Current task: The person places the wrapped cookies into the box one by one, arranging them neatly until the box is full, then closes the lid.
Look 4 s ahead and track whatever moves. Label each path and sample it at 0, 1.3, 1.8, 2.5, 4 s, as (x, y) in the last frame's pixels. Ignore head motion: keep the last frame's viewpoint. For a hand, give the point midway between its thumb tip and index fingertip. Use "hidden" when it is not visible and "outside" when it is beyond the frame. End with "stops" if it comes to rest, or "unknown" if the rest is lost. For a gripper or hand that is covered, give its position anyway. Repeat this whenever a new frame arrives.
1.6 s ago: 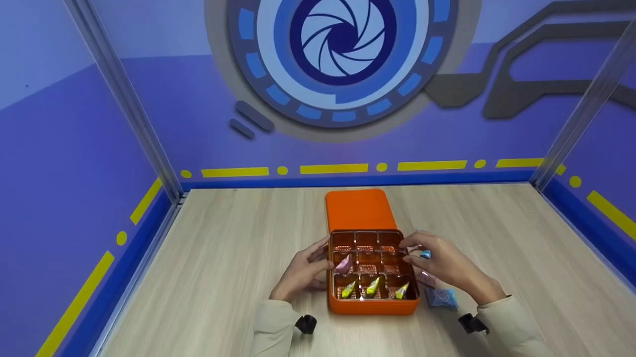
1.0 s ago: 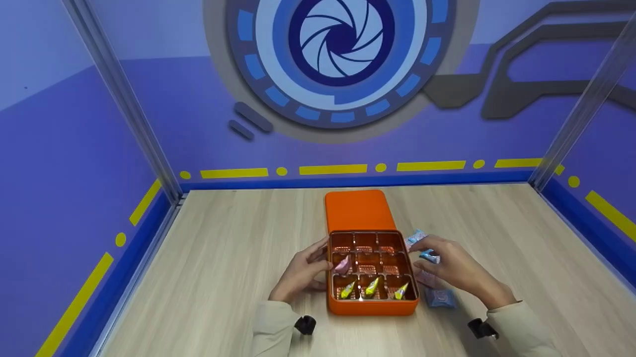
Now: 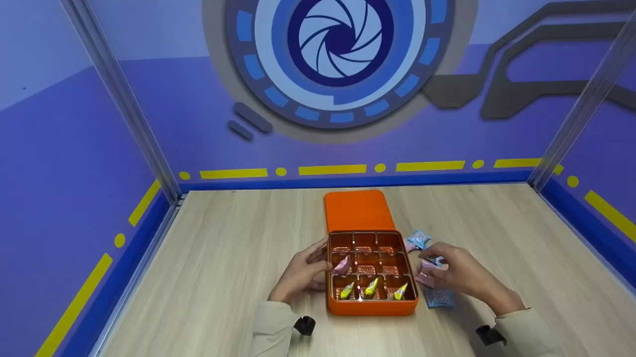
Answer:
right hand: (423, 267) (428, 273) (425, 278) (424, 281) (425, 268)

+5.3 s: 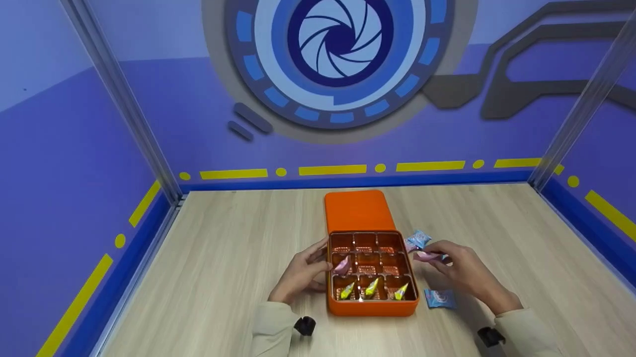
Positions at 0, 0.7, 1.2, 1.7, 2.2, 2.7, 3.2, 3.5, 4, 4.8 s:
pink wrapped cookie: (426, 257) (423, 253) (421, 252) (415, 254) (410, 252) (406, 252) (401, 253) (399, 253) (394, 252) (388, 252)
right hand: (426, 262) (426, 258) (422, 258) (419, 259) (413, 257) (408, 257) (405, 258) (402, 258) (398, 257) (393, 256)

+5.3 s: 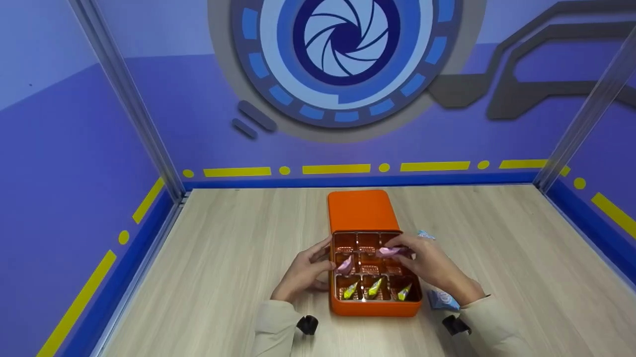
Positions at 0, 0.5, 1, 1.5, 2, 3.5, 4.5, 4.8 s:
pink wrapped cookie: (389, 252) (385, 254) (380, 257) (375, 260) (373, 262) stops
right hand: (393, 257) (388, 258) (381, 262) (377, 264) (375, 265) (374, 262) (390, 253) (396, 250)

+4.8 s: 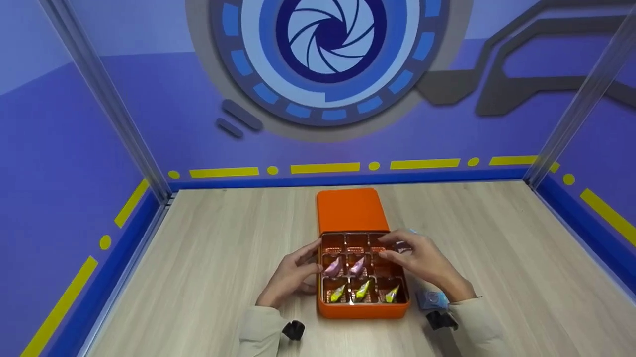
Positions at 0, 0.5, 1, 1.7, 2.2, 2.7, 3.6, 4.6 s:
pink wrapped cookie: hidden hidden (402, 247) (402, 247) (402, 247) (403, 246) (402, 244) (412, 237)
right hand: (383, 251) (394, 245) (408, 240) (409, 246) (407, 247) (404, 252) (402, 247) (409, 240)

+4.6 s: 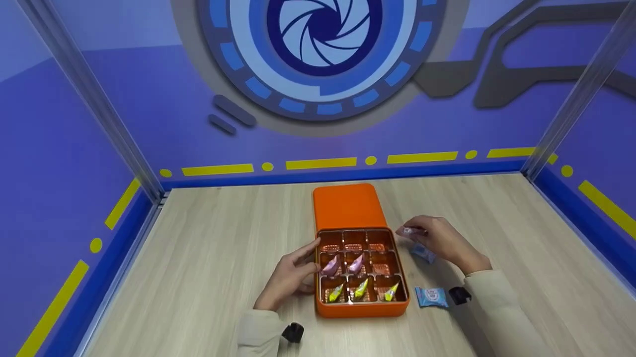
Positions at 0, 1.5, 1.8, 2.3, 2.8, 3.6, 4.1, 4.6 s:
pink wrapped cookie: (410, 233) (411, 238) (407, 242) (401, 247) (395, 249) (389, 256) (387, 262) (387, 262)
right hand: (407, 237) (414, 244) (410, 248) (407, 252) (401, 254) (395, 259) (394, 263) (393, 265)

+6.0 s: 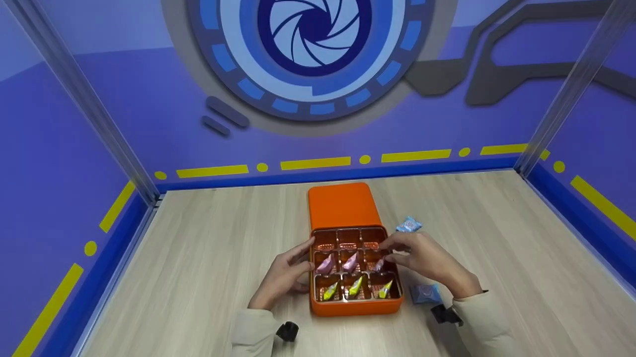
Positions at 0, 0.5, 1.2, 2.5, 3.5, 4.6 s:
right hand: (386, 258) (400, 246) (419, 242) (420, 254) stops

